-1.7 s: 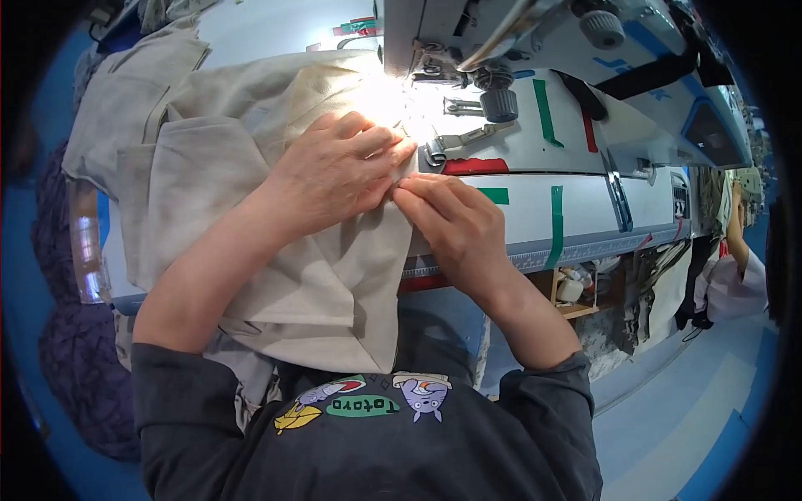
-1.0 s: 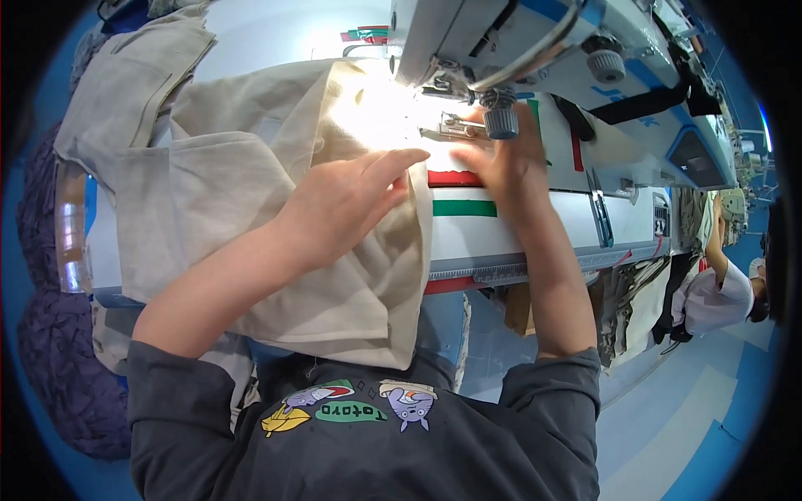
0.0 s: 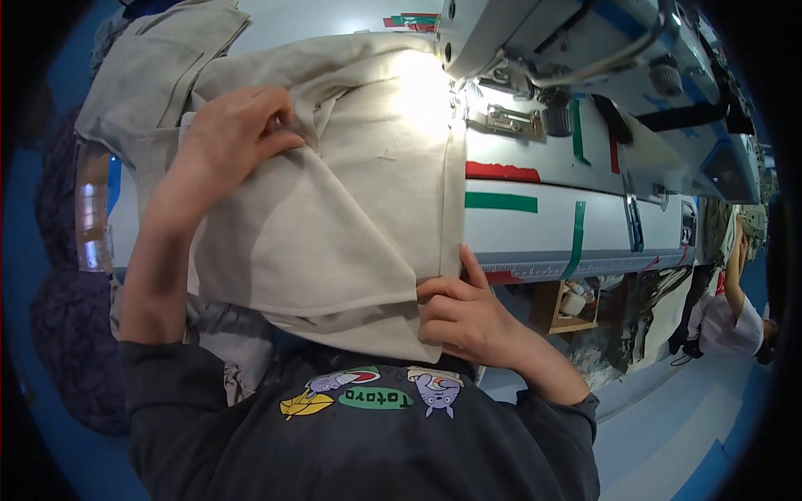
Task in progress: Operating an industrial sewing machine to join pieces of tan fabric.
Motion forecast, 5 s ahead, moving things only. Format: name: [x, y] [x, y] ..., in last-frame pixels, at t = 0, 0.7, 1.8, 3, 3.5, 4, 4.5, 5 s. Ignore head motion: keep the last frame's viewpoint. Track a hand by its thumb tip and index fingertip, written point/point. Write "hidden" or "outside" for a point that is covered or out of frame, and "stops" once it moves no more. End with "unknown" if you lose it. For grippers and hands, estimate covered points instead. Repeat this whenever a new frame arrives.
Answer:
tan fabric garment: [332, 200] [336, 214] [352, 233] [360, 242] [355, 249] [340, 250] [307, 173] [297, 159]
left hand: [292, 153]/[287, 114] [327, 177]/[318, 153] [436, 194]/[422, 177] [424, 177]/[446, 167] [413, 185]/[449, 168] [419, 198]/[447, 171] [416, 185]/[446, 160] [418, 163]/[445, 142]
right hand: [436, 338]/[434, 337] [447, 357]/[441, 352] [427, 310]/[424, 304] [418, 312]/[422, 324] [424, 318]/[423, 311] [437, 307]/[453, 322] [453, 302]/[466, 316] [459, 295]/[468, 300]

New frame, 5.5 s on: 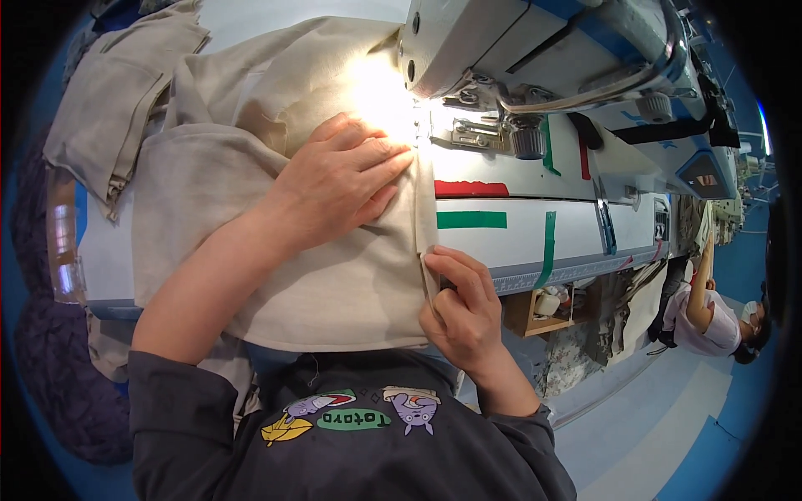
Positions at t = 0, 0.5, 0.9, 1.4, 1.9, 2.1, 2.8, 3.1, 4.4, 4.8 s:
tan fabric garment: [263, 175] [262, 169] [261, 174] [263, 151] [242, 144] [280, 173] [240, 151] [290, 154] [279, 210] [266, 200]
left hand: [388, 188]/[410, 156] [382, 177]/[415, 143] [389, 176]/[410, 147] [385, 151]/[408, 123] [358, 149]/[380, 113] [150, 170]/[113, 147] [172, 116]/[189, 97] [328, 243]/[330, 223] [93, 202]/[87, 145] [368, 246]/[399, 216]
right hand: [434, 304]/[439, 301] [430, 294]/[440, 293] [433, 296]/[443, 297] [438, 270]/[448, 271] [436, 250]/[447, 258] [434, 251]/[456, 253] [374, 239]/[366, 205] [323, 360]/[328, 334] [397, 337]/[387, 334] [400, 341]/[391, 335]

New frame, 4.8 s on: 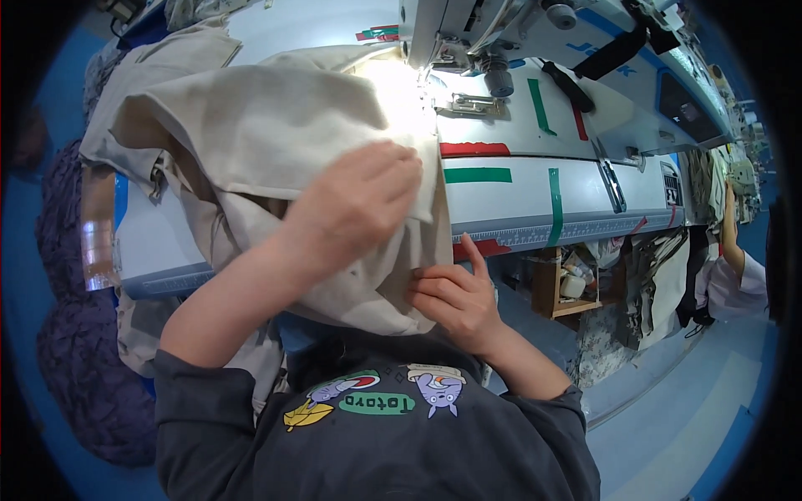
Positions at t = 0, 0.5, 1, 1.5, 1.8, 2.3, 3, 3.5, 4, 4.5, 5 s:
tan fabric garment: [294, 169] [312, 182] [304, 176] [301, 162] [290, 162] [290, 155] [283, 140] [295, 150] [294, 139] [291, 128] [289, 117]
left hand: [385, 204]/[410, 175] [410, 241]/[435, 217] [414, 238]/[431, 216] [402, 225]/[416, 203] [404, 176]/[419, 148] [407, 152]/[417, 135] [394, 153]/[416, 133] [408, 203]/[431, 174] [398, 181]/[424, 154] [395, 164]/[420, 139] [387, 138]/[414, 121]
right hand: [421, 303]/[412, 296] [432, 290]/[426, 283] [450, 185]/[463, 183] [442, 195]/[446, 189] [441, 162]/[459, 162] [435, 155]/[440, 153] [434, 210]/[428, 181] [440, 262]/[432, 258] [440, 235]/[433, 226] [441, 213]/[437, 213] [441, 190]/[435, 188]

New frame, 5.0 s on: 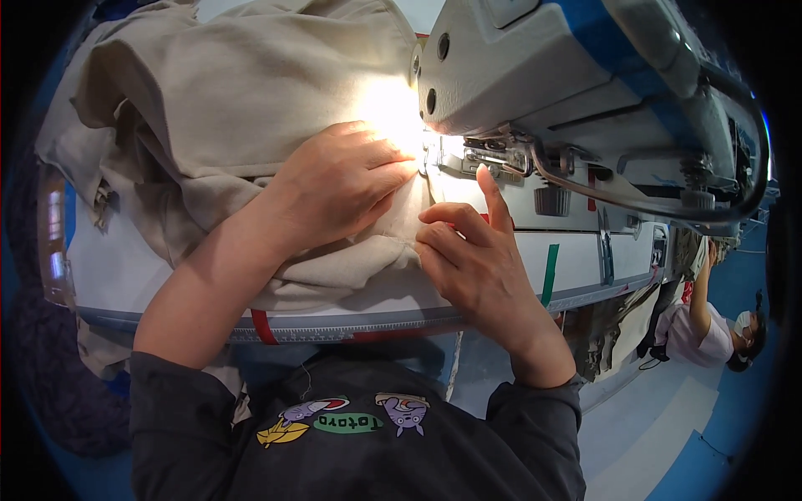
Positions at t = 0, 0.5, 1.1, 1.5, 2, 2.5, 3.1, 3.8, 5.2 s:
tan fabric garment: [257, 144] [278, 138] [283, 161] [289, 136] [300, 162] [261, 190] [272, 172] [269, 164] [265, 152]
left hand: [377, 185]/[414, 171] [357, 265]/[340, 224] [334, 233]/[341, 162] [346, 189]/[350, 120] [330, 339]/[313, 284] [380, 238]/[410, 192] [380, 237]/[407, 208] [389, 218]/[412, 188] [382, 196]/[413, 166]
right hand: [432, 258]/[426, 257] [397, 341]/[400, 321] [418, 325]/[414, 329] [424, 302]/[414, 304] [392, 341]/[388, 342] [403, 346]/[393, 347] [427, 201]/[452, 210] [430, 200]/[449, 203] [439, 261]/[413, 241]

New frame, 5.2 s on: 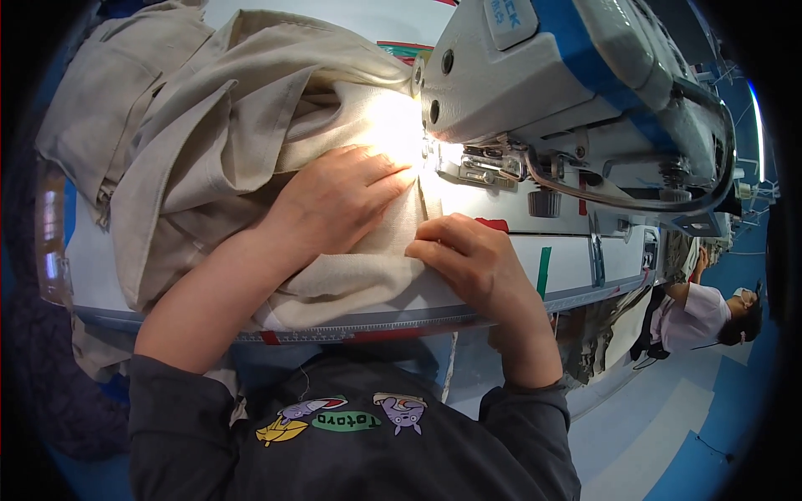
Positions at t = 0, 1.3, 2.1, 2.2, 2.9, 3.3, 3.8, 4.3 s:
metal swing-arm seam guide: [489, 169] [450, 185] [525, 264] stops
right hand: [435, 263]/[411, 244] [458, 190]/[456, 174] [432, 189]/[453, 202] [446, 217]/[465, 230] [434, 179]/[454, 191] [428, 193]/[435, 185] [424, 196]/[432, 195] [422, 214]/[427, 207]

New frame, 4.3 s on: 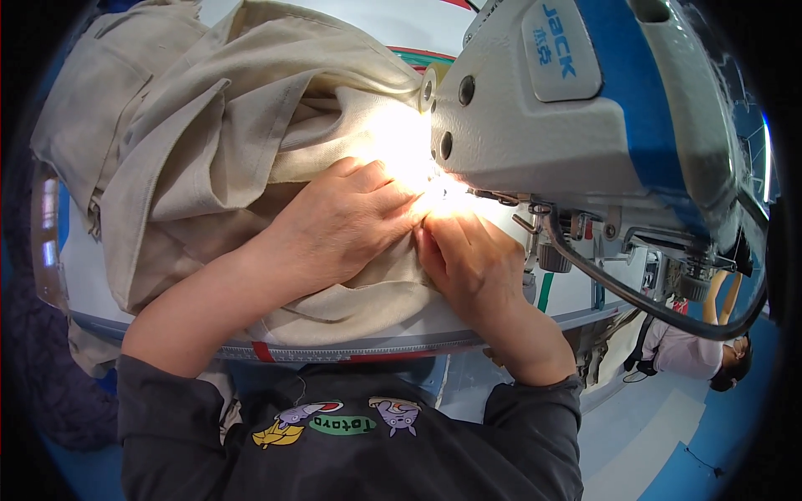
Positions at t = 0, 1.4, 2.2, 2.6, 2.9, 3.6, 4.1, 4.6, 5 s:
tan fabric garment: [269, 163] [269, 238] [267, 196] [264, 202] [262, 207] [275, 215] [259, 250] [296, 257] [318, 268]
metal swing-arm seam guide: [526, 294] [526, 294] [526, 294] [525, 277] [471, 223] [464, 218] [490, 191] stops
left hand: [390, 232]/[424, 200] [352, 441]/[341, 408] [401, 218]/[426, 201] [398, 247]/[427, 231] [388, 253]/[433, 219] [428, 262]/[438, 251] [126, 127]/[139, 99] [270, 316]/[262, 286] [298, 290]/[309, 214]
right hand: [422, 235]/[428, 229] [378, 388]/[363, 380] [403, 364]/[390, 354] [523, 282]/[531, 258] [427, 282]/[419, 251] [462, 254]/[481, 234] [356, 395]/[359, 381] [399, 405]/[391, 403] [411, 383]/[405, 385]

